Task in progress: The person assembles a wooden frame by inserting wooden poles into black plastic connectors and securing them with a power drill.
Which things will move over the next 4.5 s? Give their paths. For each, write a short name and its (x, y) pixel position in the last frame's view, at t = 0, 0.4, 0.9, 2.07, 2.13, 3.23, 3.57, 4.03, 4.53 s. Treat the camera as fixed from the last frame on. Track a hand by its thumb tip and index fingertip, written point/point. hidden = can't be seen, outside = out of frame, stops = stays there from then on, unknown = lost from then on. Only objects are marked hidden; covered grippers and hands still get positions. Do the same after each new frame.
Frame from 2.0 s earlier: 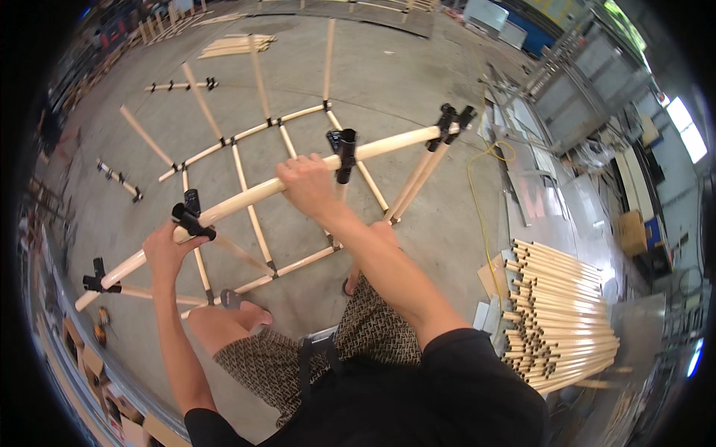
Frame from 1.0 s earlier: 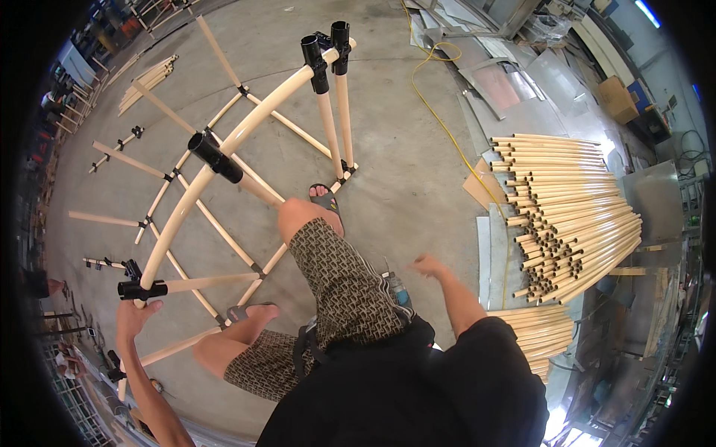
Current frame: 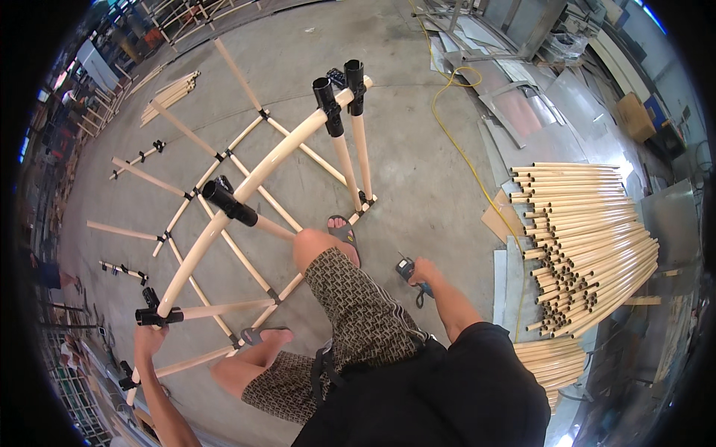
teal and black cordless drill: (412, 275) (413, 268) (416, 269) (437, 165) (433, 173) (425, 154) (414, 157) (413, 154) (414, 151)
right hand: (413, 283)/(418, 270) (416, 283)/(426, 264) (416, 288)/(428, 272) (424, 168)/(432, 149) (420, 181)/(427, 163) (399, 158)/(402, 149) (388, 161)/(391, 153) (394, 158)/(398, 156) (401, 151)/(405, 150)

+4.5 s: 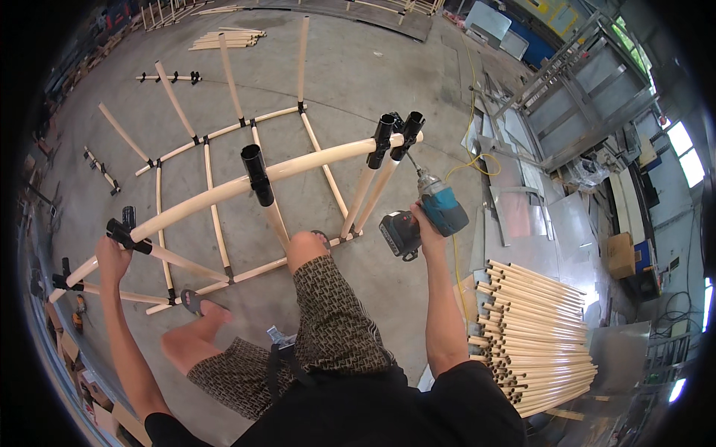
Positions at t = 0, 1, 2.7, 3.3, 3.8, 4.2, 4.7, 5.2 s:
teal and black cordless drill: (430, 215) (438, 210) (414, 227) (419, 219) (416, 221) (421, 217) (421, 217) (353, 257)
left hand: (127, 245)/(123, 238) (131, 241)/(127, 239) (133, 240)/(125, 241) (133, 241)/(126, 242) (135, 240)/(126, 241) stops
right hand: (413, 207)/(416, 208) (422, 204)/(426, 206) (397, 216)/(403, 211) (403, 212)/(408, 210) (399, 211)/(403, 215) (402, 210)/(406, 214) (402, 212)/(408, 213) (336, 256)/(341, 252)

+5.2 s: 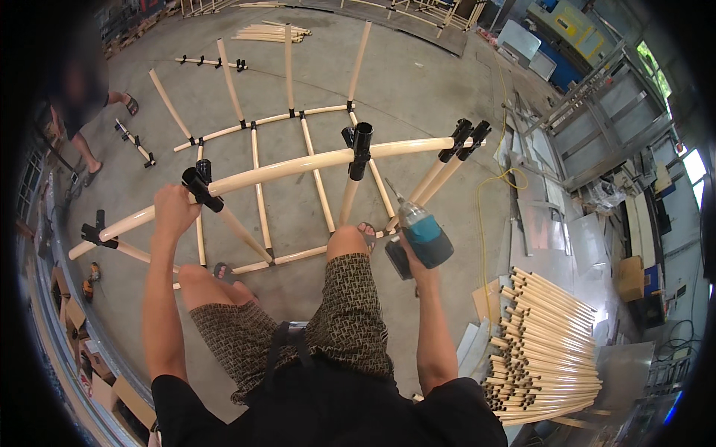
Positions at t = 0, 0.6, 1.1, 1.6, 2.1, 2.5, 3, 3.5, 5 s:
teal and black cordless drill: (420, 238) (396, 230) (404, 230) (405, 232) (403, 233) (406, 233) (407, 231) (407, 228) (255, 271)
left hand: (200, 199)/(188, 200) (201, 197)/(191, 198) (202, 198)/(194, 196) (201, 199)/(196, 195) (200, 199)/(198, 193) (201, 199)/(202, 192) (203, 197)/(201, 191) (211, 203)/(208, 182) (212, 202)/(210, 181)
right hand: (404, 236)/(408, 233) (379, 230)/(385, 225) (384, 228)/(389, 225) (383, 230)/(389, 227) (382, 229)/(388, 228) (385, 230)/(392, 228) (389, 231)/(395, 228) (390, 230)/(397, 224) (249, 272)/(255, 261)

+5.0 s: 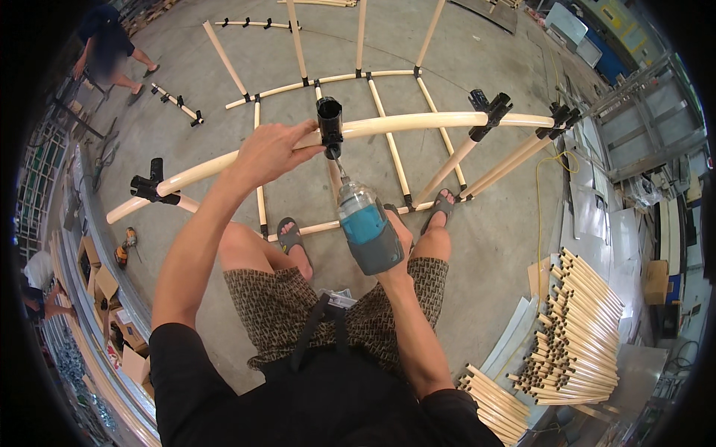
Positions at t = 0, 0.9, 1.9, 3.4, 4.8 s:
teal and black cordless drill: (368, 229) (355, 236) (360, 232) (385, 224) (393, 209)
left hand: (321, 149)/(316, 126) (320, 148)/(316, 128) (325, 147)/(317, 126) (335, 148)/(328, 129) (144, 200)/(140, 177)
right hand: (359, 230)/(368, 218) (346, 234)/(358, 218) (346, 230)/(353, 220) (357, 230)/(370, 223) (379, 212)/(390, 208)

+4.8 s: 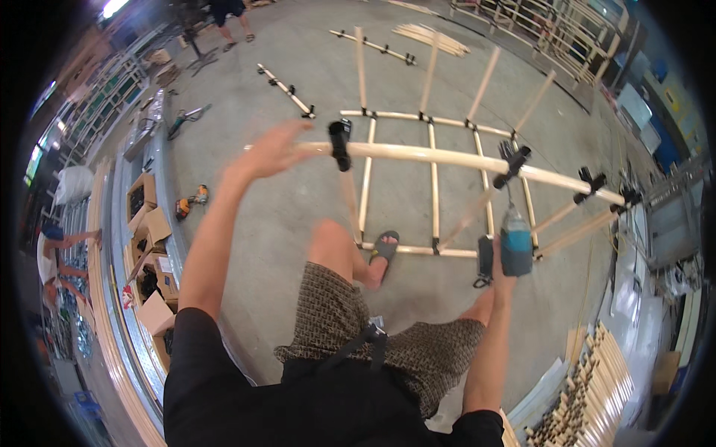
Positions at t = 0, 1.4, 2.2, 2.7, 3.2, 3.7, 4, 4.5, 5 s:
teal and black cordless drill: (511, 246) (526, 251) (410, 255) (372, 238) (370, 239) (371, 239) (370, 239) (380, 238) (372, 237)
left hand: (319, 149)/(319, 127) (350, 159)/(354, 142) (349, 157)/(350, 142) (354, 157)/(357, 142) (359, 160)/(361, 143) stops
right hand: (501, 245)/(507, 244) (516, 240)/(517, 240) (411, 252)/(416, 246) (365, 237)/(375, 231) (361, 235)/(372, 229) (364, 235)/(372, 231) (364, 234)/(370, 231) (366, 239)/(372, 237) (366, 233)/(376, 231)

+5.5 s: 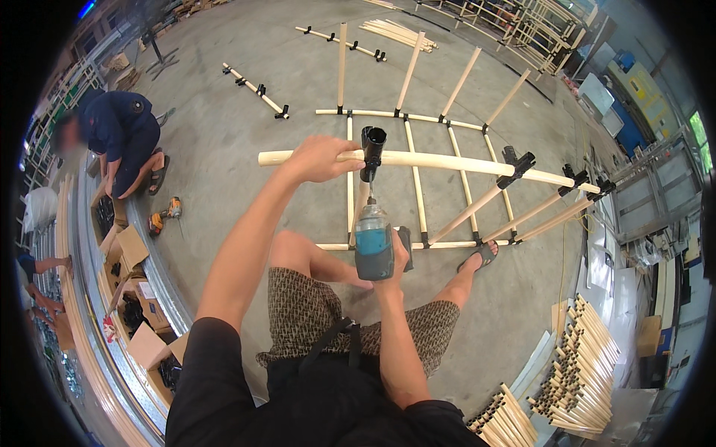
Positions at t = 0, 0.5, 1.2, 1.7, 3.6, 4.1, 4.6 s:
teal and black cordless drill: (375, 244) (387, 252) (507, 331) (455, 388) (319, 430) (324, 421) (353, 323)
left hand: (362, 166)/(356, 149) (364, 166)/(358, 149) (351, 163)/(356, 143) (291, 161)/(300, 134) (499, 374)/(508, 360) (320, 434)/(370, 432) (353, 333)/(382, 333)
right hand: (371, 240)/(382, 235) (375, 250)/(382, 247) (497, 312)/(514, 306) (450, 380)/(455, 390) (321, 428)/(326, 435) (327, 403)/(347, 433) (242, 398)/(246, 419)

